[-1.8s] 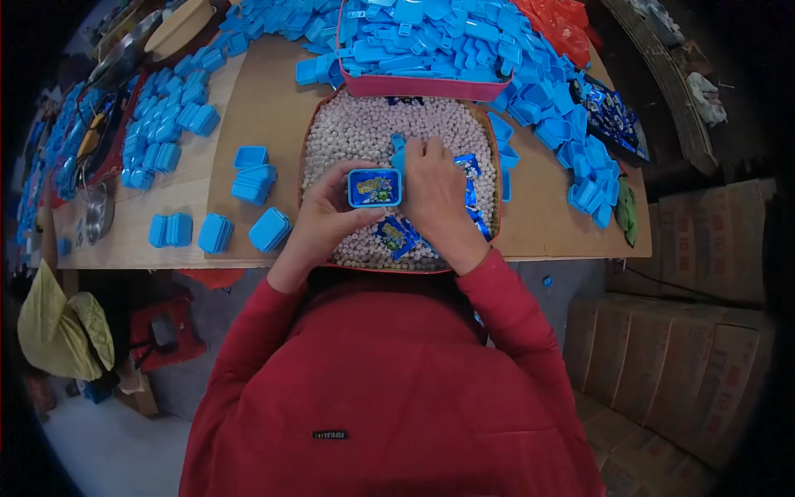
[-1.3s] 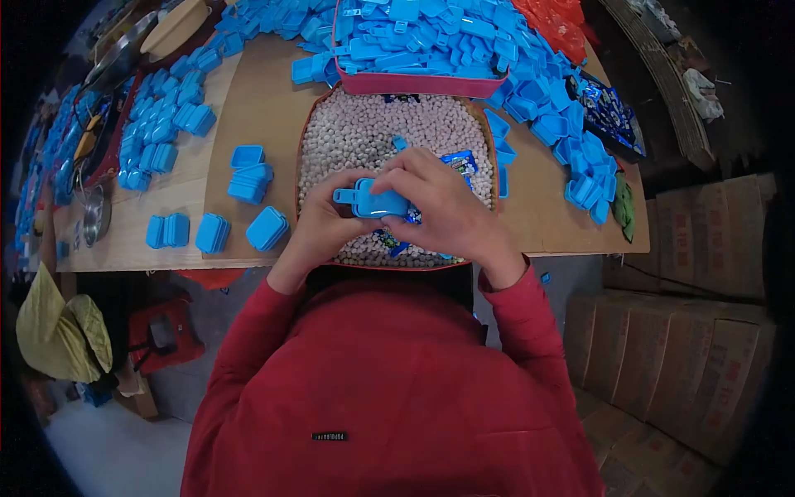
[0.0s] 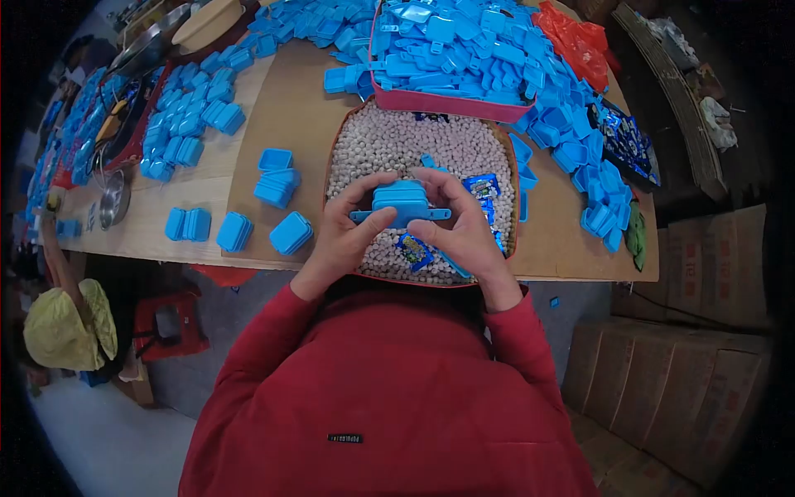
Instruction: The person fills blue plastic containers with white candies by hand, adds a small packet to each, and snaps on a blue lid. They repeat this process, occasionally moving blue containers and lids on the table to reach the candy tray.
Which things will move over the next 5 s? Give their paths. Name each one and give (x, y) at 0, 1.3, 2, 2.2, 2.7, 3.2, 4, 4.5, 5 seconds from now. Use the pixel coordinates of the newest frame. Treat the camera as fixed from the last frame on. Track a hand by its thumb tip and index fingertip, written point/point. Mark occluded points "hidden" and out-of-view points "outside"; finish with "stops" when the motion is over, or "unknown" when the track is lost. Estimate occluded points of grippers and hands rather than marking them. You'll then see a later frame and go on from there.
blue plastic container: (400, 196) (403, 208) (390, 220) (393, 227) (280, 218) (248, 221) stops
blue lid with tabs: (400, 215) (411, 194) (392, 224) (394, 232) (274, 211) (245, 218) stops
blue plastic container: hidden hidden hidden hidden hidden hidden hidden (410, 174) (362, 177)
blue plastic container: hidden hidden hidden hidden hidden hidden hidden (419, 195) (481, 147)
left hand: (393, 215)/(392, 176) (415, 231)/(386, 151) (412, 235)/(403, 181) (416, 237)/(409, 200) (290, 204)/(279, 195) (241, 214)/(228, 206) (532, 417)/(581, 387) (406, 171)/(421, 171) (382, 195)/(364, 159)
right hand: (407, 227)/(416, 176) (406, 235)/(442, 202) (432, 228)/(433, 221) (431, 231)/(439, 233) (431, 218)/(434, 204) (425, 216)/(424, 204) (533, 193)/(536, 177) (439, 219)/(445, 209) (440, 175)/(432, 149)

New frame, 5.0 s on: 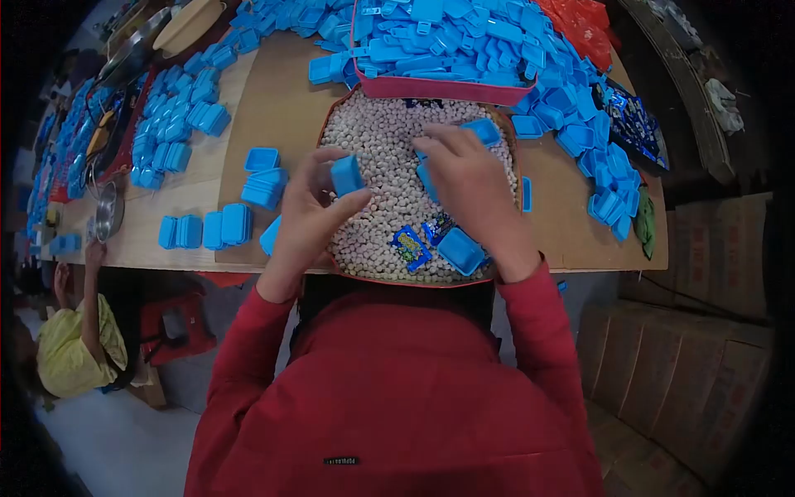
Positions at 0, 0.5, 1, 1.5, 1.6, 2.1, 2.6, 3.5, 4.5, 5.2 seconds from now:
blue plastic container: (347, 176) (353, 210) (373, 203) (371, 206) (374, 205) (384, 207) (390, 208) (391, 208) (379, 223) (381, 207)
blue plastic inner tray: hidden hidden hidden hidden hidden hidden hidden (440, 186) (377, 206) (380, 198)
blue plastic container: hidden hidden hidden hidden hidden (555, 150) (550, 175) stops
left hand: (369, 195)/(348, 156) (366, 226)/(356, 191) (379, 225)/(378, 183) (374, 194)/(376, 190) (377, 199)/(380, 191) (388, 208)/(387, 189) (390, 210)/(392, 188) (396, 234)/(395, 190) (364, 217)/(381, 192) (374, 192)/(383, 179)
right hand: (434, 167)/(423, 140) (403, 176)/(390, 162) (440, 181)/(431, 161) (509, 200)/(514, 192) (549, 188)/(553, 180) (565, 155)/(564, 160) (569, 196)/(577, 193) (451, 217)/(458, 213) (398, 224)/(407, 196) (450, 202)/(451, 197)

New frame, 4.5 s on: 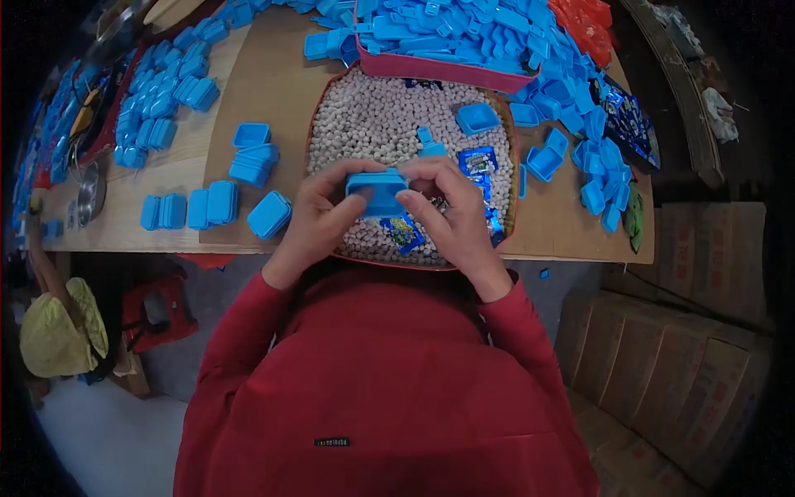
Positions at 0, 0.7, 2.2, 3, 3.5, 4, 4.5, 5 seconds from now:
blue plastic container: (378, 203) (377, 186) (371, 177) (359, 184) (381, 194) (384, 197) (385, 179) (411, 178)
blue plastic inner tray: (376, 185) (378, 177) (371, 171) (360, 180) hidden hidden hidden hidden
small blue foil packet: hidden (429, 186) (379, 185) (363, 185) hidden hidden hidden hidden
blue lid with tabs: (432, 152) (432, 152) (448, 153) (447, 184) (383, 192) (384, 194) (386, 202) (416, 184)
left hand: (362, 196)/(380, 170) (373, 170)/(381, 158) (381, 193)/(379, 149) (375, 185)/(369, 162) (391, 222)/(393, 177) (380, 218)/(385, 174) (385, 219)/(379, 153) (427, 209)/(420, 153)
right hand: (397, 204)/(408, 176) (452, 184)/(454, 179) (450, 174)/(457, 149) (456, 205)/(457, 180) (410, 219)/(394, 193) (399, 220)/(391, 179) (396, 214)/(398, 155) (403, 203)/(439, 151)

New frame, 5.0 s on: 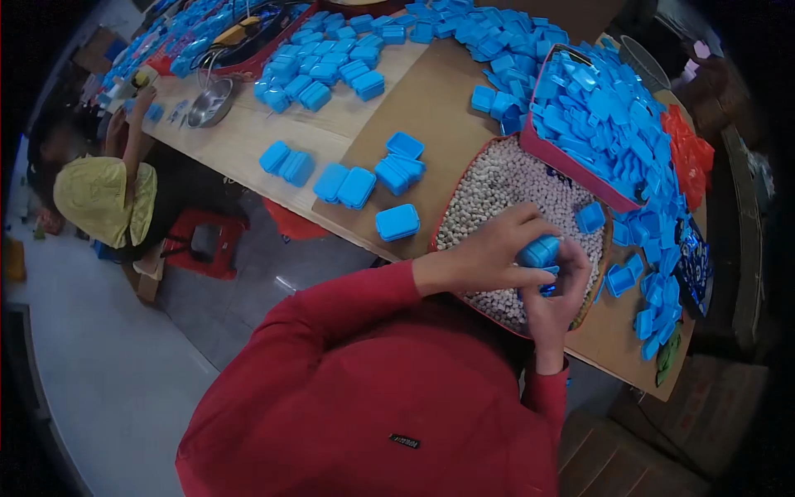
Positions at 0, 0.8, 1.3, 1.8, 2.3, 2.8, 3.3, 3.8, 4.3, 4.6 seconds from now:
blue plastic container: (539, 251) (508, 250) (510, 262) (513, 264) (436, 187) stops
blue plastic container: (590, 219) (590, 219) (590, 219) (590, 219) (596, 226) (583, 241) (567, 258) (514, 244) stops
blue lid with tabs: (539, 257) (516, 251) (509, 267) (511, 269) (438, 186) stops
left hand: (542, 280)/(555, 236) (504, 266)/(519, 228) (522, 277)/(530, 246) (524, 278)/(531, 254) (446, 159)/(441, 154) (510, 223)/(519, 209) (522, 238)/(529, 224) (516, 237)/(528, 229) (508, 225)/(520, 227) (520, 253)/(524, 234)
right hand: (521, 268)/(564, 240) (522, 275)/(535, 254) (539, 278)/(544, 273) (538, 275)/(544, 268) (596, 242)/(601, 238) (553, 236)/(553, 215) (558, 282)/(583, 264) (573, 241)/(572, 234) (576, 242)/(580, 232) (586, 250)/(589, 246)

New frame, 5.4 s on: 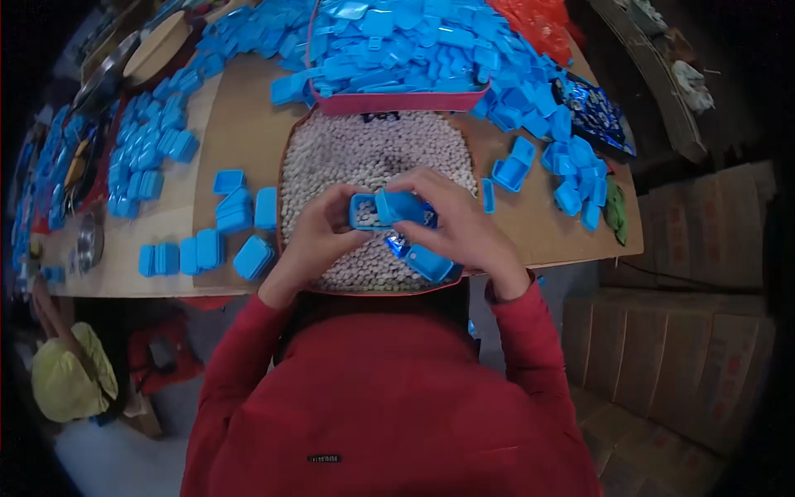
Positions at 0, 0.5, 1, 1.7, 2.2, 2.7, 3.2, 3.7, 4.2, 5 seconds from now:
blue plastic container: (370, 212) (369, 216) (366, 215) (345, 210) (349, 216) (349, 214) (365, 213) (348, 202) (328, 208) (353, 210)
blue plastic inner tray: (404, 207) (377, 210) (367, 211) (344, 203) (348, 208) (346, 207) (361, 208) (348, 201) (334, 203) (359, 205)
small blue foil packet: hidden hidden hidden (400, 245) (400, 245) (409, 254) (379, 186) (349, 203) (338, 206) (360, 210)
blue lid with tabs: hidden hidden hidden hidden hidden hidden hidden hidden (443, 91) (390, 194)
left hand: (370, 235)/(372, 196) (365, 231)/(368, 194) (360, 214)/(363, 199) (338, 202)/(339, 188) (343, 204)/(350, 189) (341, 202)/(348, 189) (351, 200)/(362, 189) (326, 184)/(350, 176) (346, 203)/(343, 187) (367, 234)/(364, 189)
right hand: (402, 226)/(396, 192) (377, 234)/(376, 222) (380, 234)/(383, 205) (440, 206)/(434, 194) (426, 197)/(427, 194) (418, 249)/(409, 236) (381, 190)/(385, 173) (366, 142)/(385, 114) (467, 104)/(475, 102) (397, 220)/(400, 187)

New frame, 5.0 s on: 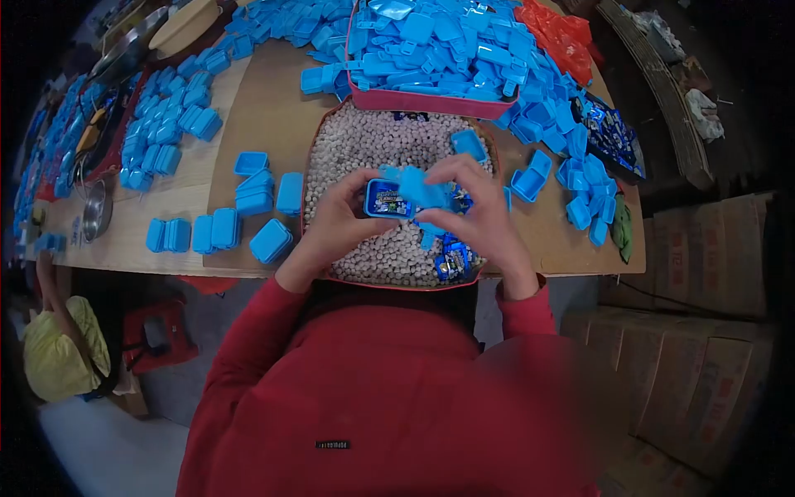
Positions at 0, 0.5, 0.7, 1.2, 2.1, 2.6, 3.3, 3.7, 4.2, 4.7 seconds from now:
blue plastic container: (389, 200) (398, 216) (397, 210) (404, 200) (385, 198) (385, 208) (395, 225) (398, 229) (398, 217) (263, 232)
blue lid with tabs: (422, 189) (395, 213) (397, 206) (404, 215) (389, 205) (388, 213) (395, 229) (398, 236) (399, 221) (262, 228)
left hand: (394, 226)/(395, 182) (398, 235)/(401, 194) (398, 230)/(399, 189) (393, 217)/(402, 185) (403, 215)/(398, 180) (404, 220)/(395, 191) (376, 242)/(413, 197) (417, 239)/(411, 203) (419, 228)/(410, 189) (257, 209)/(255, 209)
right hand: (426, 216)/(433, 183) (402, 236)/(403, 210) (404, 211)/(409, 189) (416, 210)/(419, 182) (381, 223)/(408, 177) (390, 229)/(414, 206) (401, 258)/(396, 247) (432, 235)/(431, 229) (422, 225)/(427, 210) (464, 159)/(478, 131)

